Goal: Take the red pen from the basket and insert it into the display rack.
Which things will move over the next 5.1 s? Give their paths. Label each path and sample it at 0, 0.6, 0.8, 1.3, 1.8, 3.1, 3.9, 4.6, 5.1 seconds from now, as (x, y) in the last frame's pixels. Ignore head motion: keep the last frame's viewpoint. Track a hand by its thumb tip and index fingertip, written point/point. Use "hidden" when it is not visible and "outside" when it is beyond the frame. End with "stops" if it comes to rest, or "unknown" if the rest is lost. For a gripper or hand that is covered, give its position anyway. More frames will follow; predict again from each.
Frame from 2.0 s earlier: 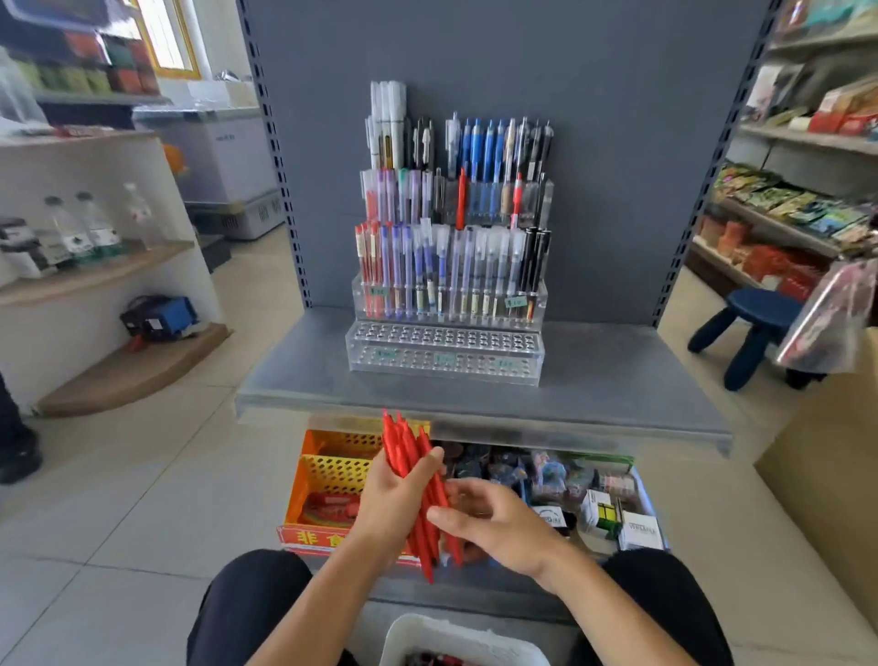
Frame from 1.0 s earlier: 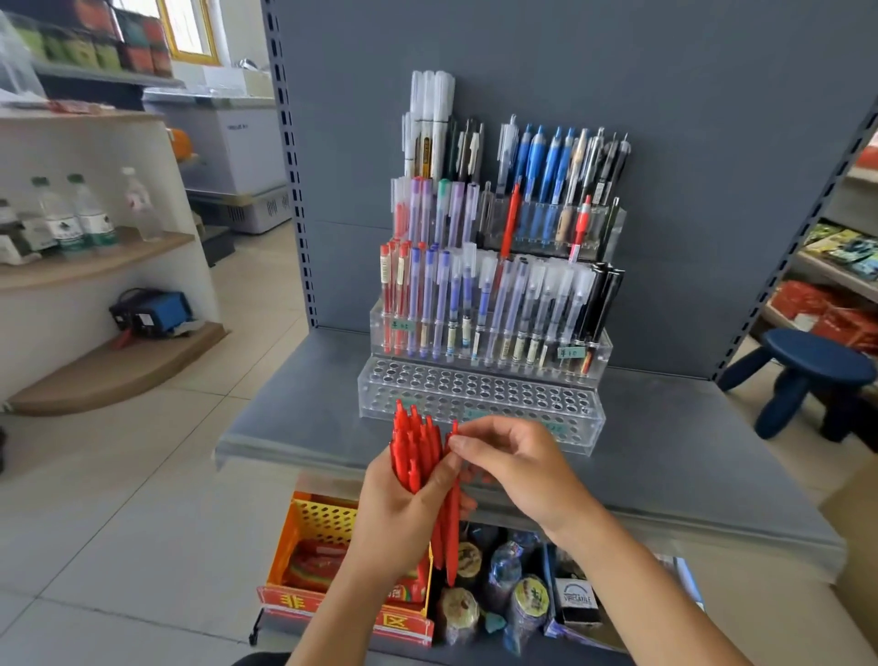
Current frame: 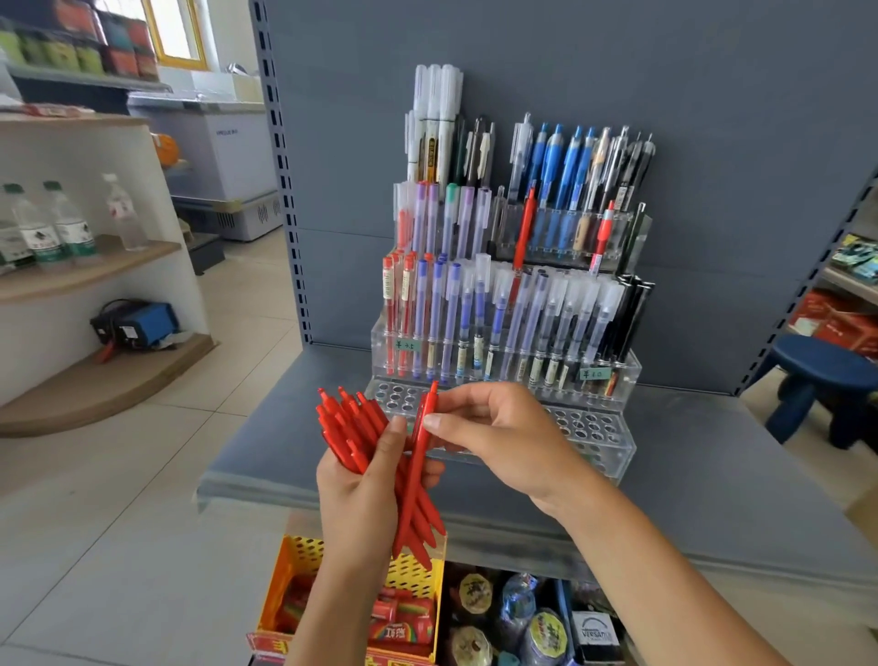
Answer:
bunch of red pens: (373, 460) (314, 462) (303, 464) (303, 462) (323, 460) (318, 468) (298, 474) (359, 508) (373, 494)
red pen: (416, 467) (410, 347) (402, 332) (386, 336) (382, 366) stops
red pen: hidden hidden hidden hidden hidden (406, 380) (375, 373) stops
red pen: hidden hidden hidden hidden hidden hidden hidden (376, 492) (421, 459)
left hand: (399, 419)/(412, 433) (322, 413)/(337, 426) (309, 415)/(325, 426) (311, 410)/(317, 421) (329, 408)/(345, 420) (347, 417)/(362, 428) (317, 415)/(324, 422) (414, 466)/(411, 475) (424, 456)/(441, 456)
right hand: (426, 419)/(424, 414) (430, 326)/(427, 319) (416, 311)/(416, 305) (389, 312)/(383, 303) (384, 349)/(387, 344) (438, 349)/(435, 333) (374, 341)/(383, 341) (372, 413)/(369, 414) (439, 403)/(423, 398)

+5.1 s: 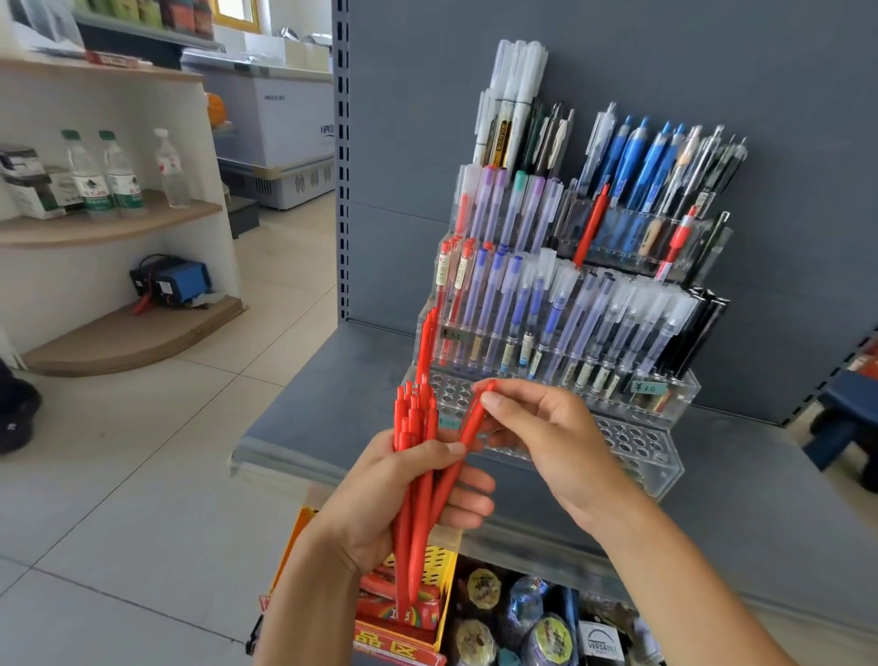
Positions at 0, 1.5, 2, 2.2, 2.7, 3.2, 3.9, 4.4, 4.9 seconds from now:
bunch of red pens: (413, 483) (333, 444) (385, 483) (399, 494) (415, 496) (376, 467) (348, 454) (367, 462) (409, 511)
red pen: (461, 453) (415, 368) stops
red pen: hidden hidden hidden hidden (435, 502) (487, 356) (444, 337) (439, 354) (443, 347)
left hand: (469, 452)/(484, 454) (362, 393)/(369, 404) (444, 446)/(433, 472) (465, 461)/(483, 469) (478, 465)/(496, 473) (429, 426)/(434, 446) (399, 404)/(371, 444) (425, 424)/(395, 458) (479, 499)/(493, 506)
right hand: (486, 399)/(469, 392) (418, 344)/(417, 331) (418, 379)/(415, 400) (435, 420)/(429, 438) (451, 445)/(452, 441) (528, 323)/(527, 322) (451, 302)/(458, 299) (454, 331)/(462, 326) (476, 435)/(465, 437)

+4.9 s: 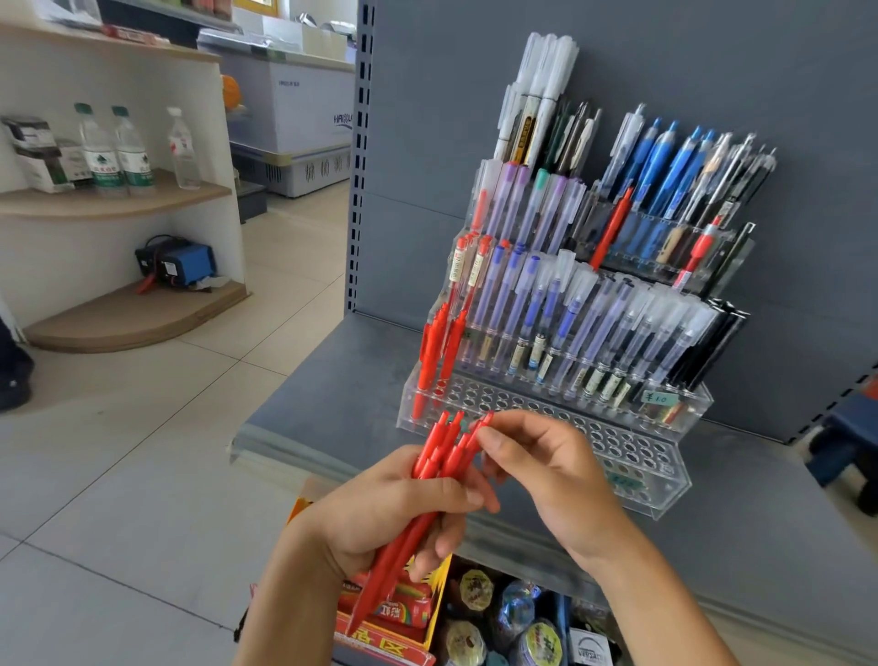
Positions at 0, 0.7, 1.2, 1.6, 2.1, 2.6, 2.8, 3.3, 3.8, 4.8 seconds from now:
bunch of red pens: (412, 511) (401, 488) (387, 480) (370, 466) (407, 524) (407, 504) (397, 494) (384, 499) (380, 499) (420, 507)
red pen: (446, 478) (521, 356) (465, 342) (449, 356) (451, 352) (451, 352) (451, 352) hidden hidden hidden
red pen: hidden hidden hidden hidden (435, 504) (487, 407) (509, 335) (444, 354) (445, 364) (444, 372)
left hand: (484, 503)/(498, 511) (457, 476)/(469, 465) (445, 464)/(443, 452) (427, 399)/(395, 441) (491, 492)/(494, 509) (479, 472)/(459, 485) (466, 463)/(442, 476) (454, 457)/(422, 484) (452, 457)/(420, 484) (496, 487)/(472, 506)
right hand: (484, 437)/(472, 438) (539, 357)/(540, 346) (470, 335)/(479, 331) (443, 366)/(455, 350) (454, 451)/(451, 469) (490, 399)/(486, 401) (520, 325)/(514, 324) (441, 357)/(450, 336) (439, 372)/(451, 367) (515, 393)/(513, 388)

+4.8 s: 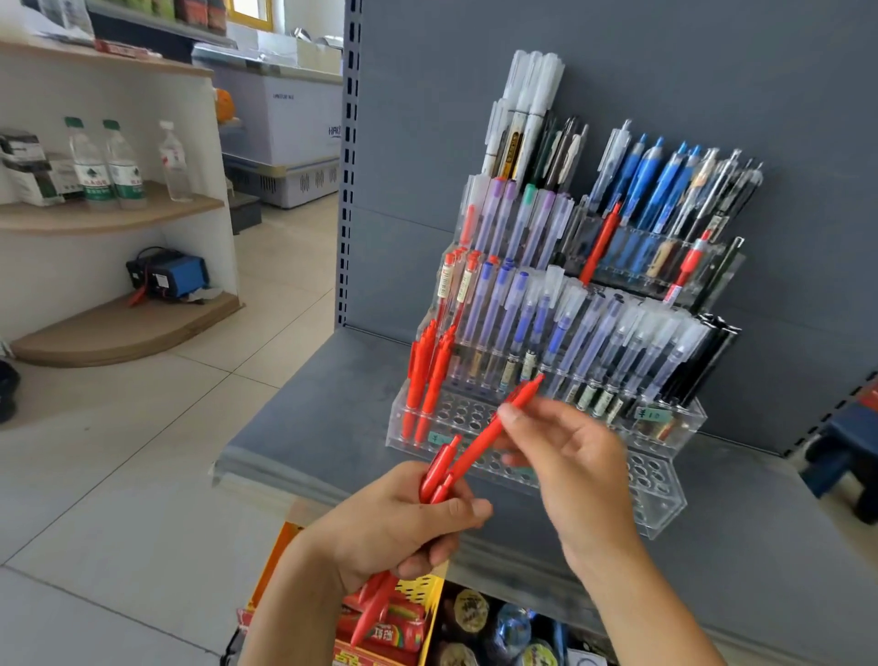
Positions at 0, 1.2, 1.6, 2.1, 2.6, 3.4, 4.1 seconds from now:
bunch of red pens: (407, 533) (404, 524) (428, 528) hidden hidden hidden hidden
red pen: (491, 433) (458, 369) (458, 369) (458, 369) (458, 369) hidden hidden
red pen: hidden hidden (448, 496) (484, 423) (477, 370) (454, 377) (457, 374)
red pen: hidden hidden hidden (403, 538) (404, 533) (408, 515) (436, 484)
left hand: (487, 511)/(461, 531) (477, 498)/(462, 518) (500, 510)/(507, 521) (471, 464)/(461, 496) (439, 471)/(488, 506) (435, 436)/(459, 438) (441, 449)/(440, 428)
right hand: (505, 412)/(503, 407) (444, 439)/(444, 450) (460, 474)/(464, 466) (506, 407)/(509, 395) (490, 357)/(496, 349) (453, 378)/(456, 369) (431, 491)/(433, 488)

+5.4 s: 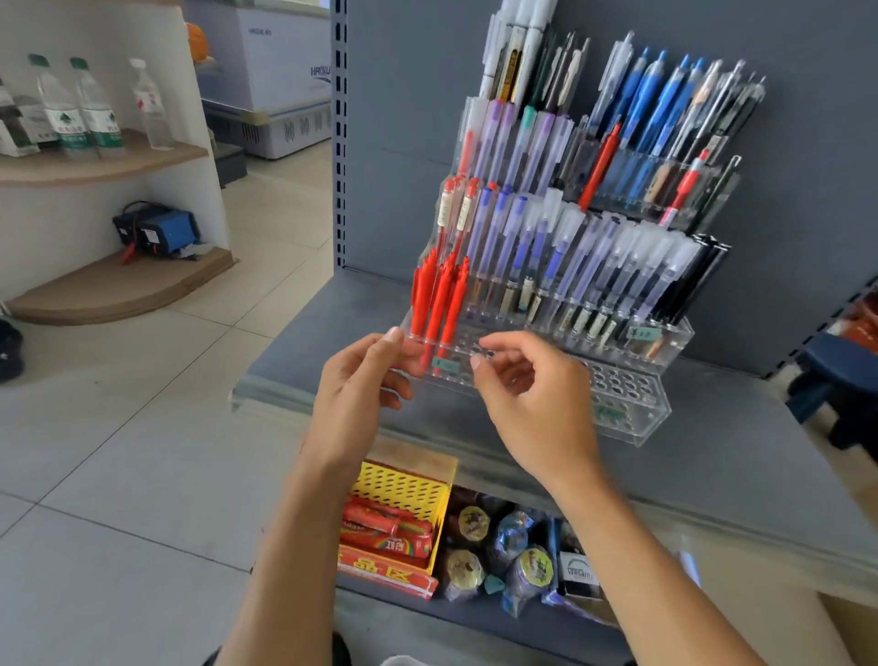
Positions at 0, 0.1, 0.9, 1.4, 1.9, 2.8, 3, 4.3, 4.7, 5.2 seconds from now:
red pen with silver band: hidden hidden hidden hidden outside outside outside (360, 641) (367, 632) (373, 652)
left hand: (393, 331)/(426, 355) (441, 368)/(464, 398) (497, 642)/outside outside outside (399, 626)/outside (398, 628)/outside (384, 623)/(392, 655) (386, 616)/(396, 651) (424, 648)/outside
right hand: (479, 357)/(479, 344) (496, 409)/(496, 395) outside outside outside outside outside outside outside outside

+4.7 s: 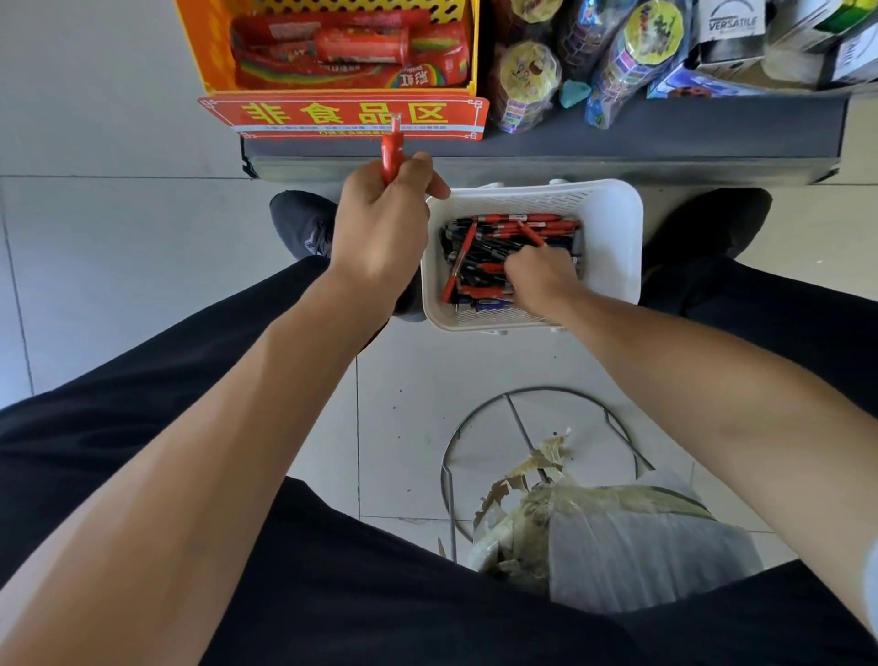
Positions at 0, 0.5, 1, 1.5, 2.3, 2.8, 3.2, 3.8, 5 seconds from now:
red pen with silver band: (391, 185) (410, 207) hidden hidden hidden hidden hidden hidden hidden
red pen with silver band: (499, 268) (497, 228) hidden hidden hidden hidden hidden hidden hidden
red pen with silver band: (484, 293) (484, 293) (484, 293) (487, 297) (507, 247) hidden hidden hidden hidden
bunch of red pens with silver bands: hidden hidden (411, 201) (424, 202) (432, 210) (413, 201) (414, 202) (422, 201) (431, 244)
left hand: (416, 161)/(441, 198) (481, 186)/(454, 215) (443, 167)/(448, 235) (453, 180)/(448, 238) (458, 182)/(442, 244) (435, 177)/(432, 228) (428, 181)/(433, 217) (436, 183)/(432, 217) (432, 256)/(424, 277)
right hand: (531, 279)/(523, 281) (494, 251)/(495, 243) (471, 244)/(464, 245) (515, 303)/(502, 299) (507, 252)/(500, 254) (455, 241)/(444, 230) (470, 271)/(459, 260) (476, 286)/(463, 268) (527, 250)/(514, 257)

